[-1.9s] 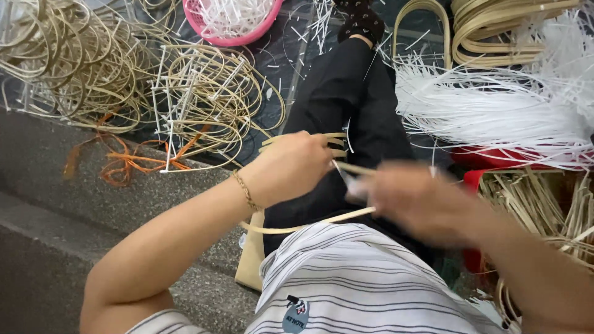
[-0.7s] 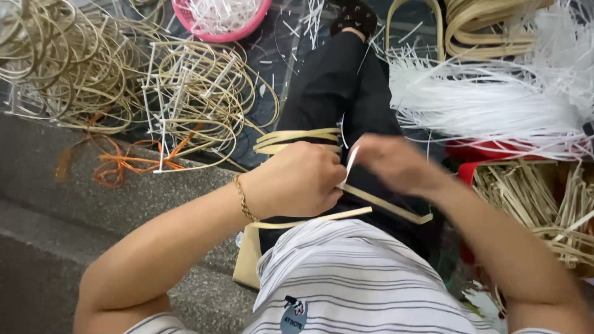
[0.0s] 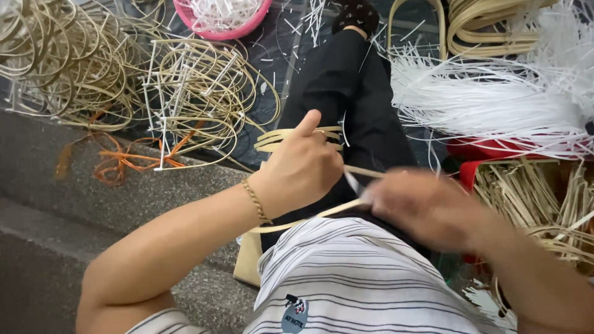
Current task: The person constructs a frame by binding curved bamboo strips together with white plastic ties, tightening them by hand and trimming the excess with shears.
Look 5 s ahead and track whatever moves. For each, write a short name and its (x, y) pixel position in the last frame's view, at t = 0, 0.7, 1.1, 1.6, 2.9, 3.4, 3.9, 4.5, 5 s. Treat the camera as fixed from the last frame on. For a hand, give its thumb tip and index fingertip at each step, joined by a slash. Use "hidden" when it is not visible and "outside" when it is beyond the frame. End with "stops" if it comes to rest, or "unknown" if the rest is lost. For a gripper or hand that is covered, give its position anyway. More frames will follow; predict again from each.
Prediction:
curved bamboo frame with crossbar: (306, 181) (310, 201) (313, 192) (317, 192) (310, 192) (305, 188) (297, 188) (299, 188) (302, 195)
white plastic binding strip: (355, 184) (350, 189) (353, 172) (355, 168) (356, 177) (355, 170) (356, 177) (344, 195) (359, 167)
left hand: (330, 169)/(315, 175) (329, 207)/(320, 203) (341, 198)/(331, 194) (340, 198)/(332, 191) (339, 202)/(335, 195) (341, 196)/(331, 193) (332, 192)/(325, 191) (340, 186)/(328, 186) (343, 213)/(330, 208)
right hand: (377, 202)/(366, 202) (358, 182)/(367, 196) (361, 174)/(355, 182) (365, 171)/(359, 181) (358, 186)/(357, 195) (368, 170)/(360, 177) (368, 189)/(363, 196) (349, 217)/(341, 218) (355, 180)/(347, 183)

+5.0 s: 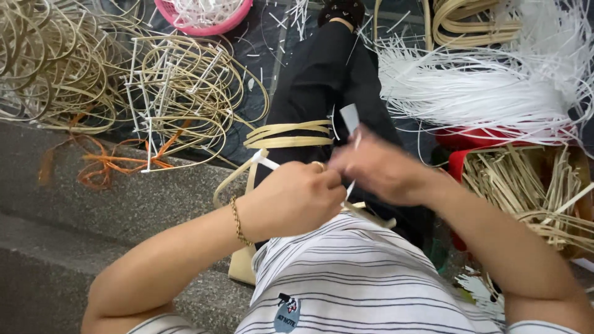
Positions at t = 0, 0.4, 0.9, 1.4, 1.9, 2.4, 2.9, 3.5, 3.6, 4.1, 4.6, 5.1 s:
curved bamboo frame with crossbar: (297, 193) (286, 183) (288, 180) (289, 185) (284, 184) (288, 192) (286, 173) (287, 175) (287, 173) (285, 170) (280, 174) (269, 173)
white plastic binding strip: (354, 162) (340, 189) (339, 189) (342, 195) (335, 189) (350, 197) (361, 128) (380, 149) (376, 144) (357, 160) (347, 156) (324, 147)
green-handled shears: hidden hidden hidden hidden hidden hidden (441, 245) (440, 235) (448, 231) (434, 213) (437, 262) (436, 269)
left hand: (339, 209)/(326, 204) (323, 189)/(314, 186) (332, 179)/(322, 180) (338, 190)/(331, 188) (333, 195)/(333, 188) (339, 216)/(330, 206) (329, 172)/(330, 170) (332, 180)/(333, 177) (330, 177)/(332, 175) (328, 176)/(329, 173) (323, 173)/(324, 169) (308, 169)/(310, 165)
right hand: (350, 175)/(342, 179) (357, 209)/(358, 214) (352, 215)/(343, 214) (348, 207)/(335, 205) (341, 199)/(338, 207) (357, 189)/(363, 199) (441, 214)/(449, 197) (430, 242)/(439, 222) (431, 238)/(441, 215) (418, 226)/(420, 214) (425, 241)/(430, 219) (429, 287)/(429, 277)

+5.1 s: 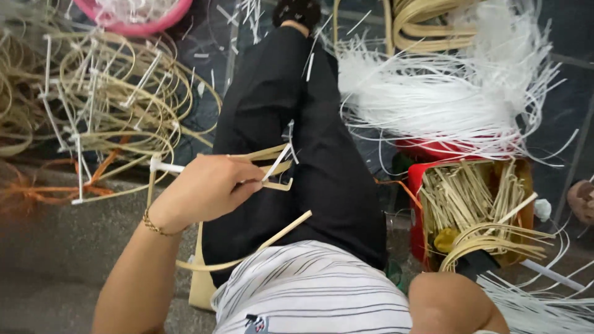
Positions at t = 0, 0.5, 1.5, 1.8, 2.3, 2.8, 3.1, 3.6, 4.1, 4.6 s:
curved bamboo frame with crossbar: (213, 197) (215, 210) (229, 199) (230, 201) (229, 209) (231, 209) (231, 203) (237, 201) (237, 212) (235, 209)
white plastic binding strip: (277, 162) (276, 178) (309, 159) (312, 167) (323, 180) (303, 202) (331, 178) (332, 190) (325, 204) (330, 195)
white plastic binding strip: (292, 144) (294, 151) (317, 194) (310, 210) (304, 203) (303, 213) (297, 212) (297, 214) (309, 190) (301, 216)
left hand: (259, 188)/(262, 182) (255, 202)/(258, 196) (280, 191)/(284, 182) (281, 196)/(285, 186) (290, 209)/(293, 200) (289, 209)/(296, 199) (285, 196)/(301, 178) (295, 205)/(292, 195) (288, 218)/(291, 207) (295, 209)/(295, 201)
right hand: (387, 287)/(387, 278) (304, 149)/(304, 146) (338, 178)/(324, 168) (334, 198)/(322, 192) (339, 199)/(316, 195) (332, 205)/(309, 196) (320, 227)/(297, 218) (311, 232)/(301, 219) (312, 181)/(310, 181) (305, 231)/(300, 215)

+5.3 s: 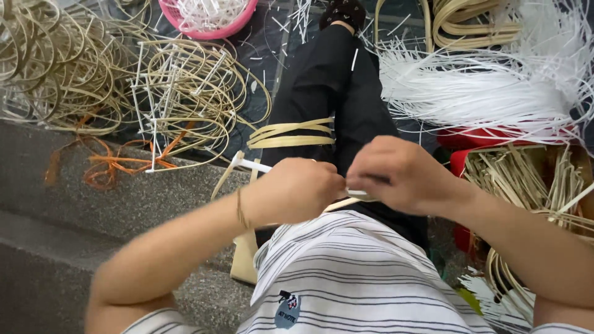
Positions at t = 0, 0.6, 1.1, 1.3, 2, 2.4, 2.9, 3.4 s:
curved bamboo frame with crossbar: (290, 187) (297, 183) (298, 182) (297, 183) (296, 172) (298, 177) (294, 177) (299, 163)
white plastic binding strip: (356, 192) hidden hidden hidden hidden hidden (361, 155) (360, 152)
white plastic binding strip: (347, 186) (360, 164) (350, 89) (337, 134) (339, 115) (342, 121) (350, 95) (361, 197)
left hand: (341, 194)/(334, 190) (344, 182)/(342, 186) (340, 183)/(340, 189) (344, 176)/(343, 182) (350, 162)/(346, 171) (350, 160)/(345, 168) (341, 158)/(345, 166) (348, 160)/(358, 150)
right hand: (353, 181)/(354, 177) (361, 197)/(359, 195) (357, 173)/(346, 158) (357, 178)/(358, 171) (360, 158)/(366, 150) (357, 156)/(354, 152) (350, 129)/(344, 139) (365, 193)/(355, 180)

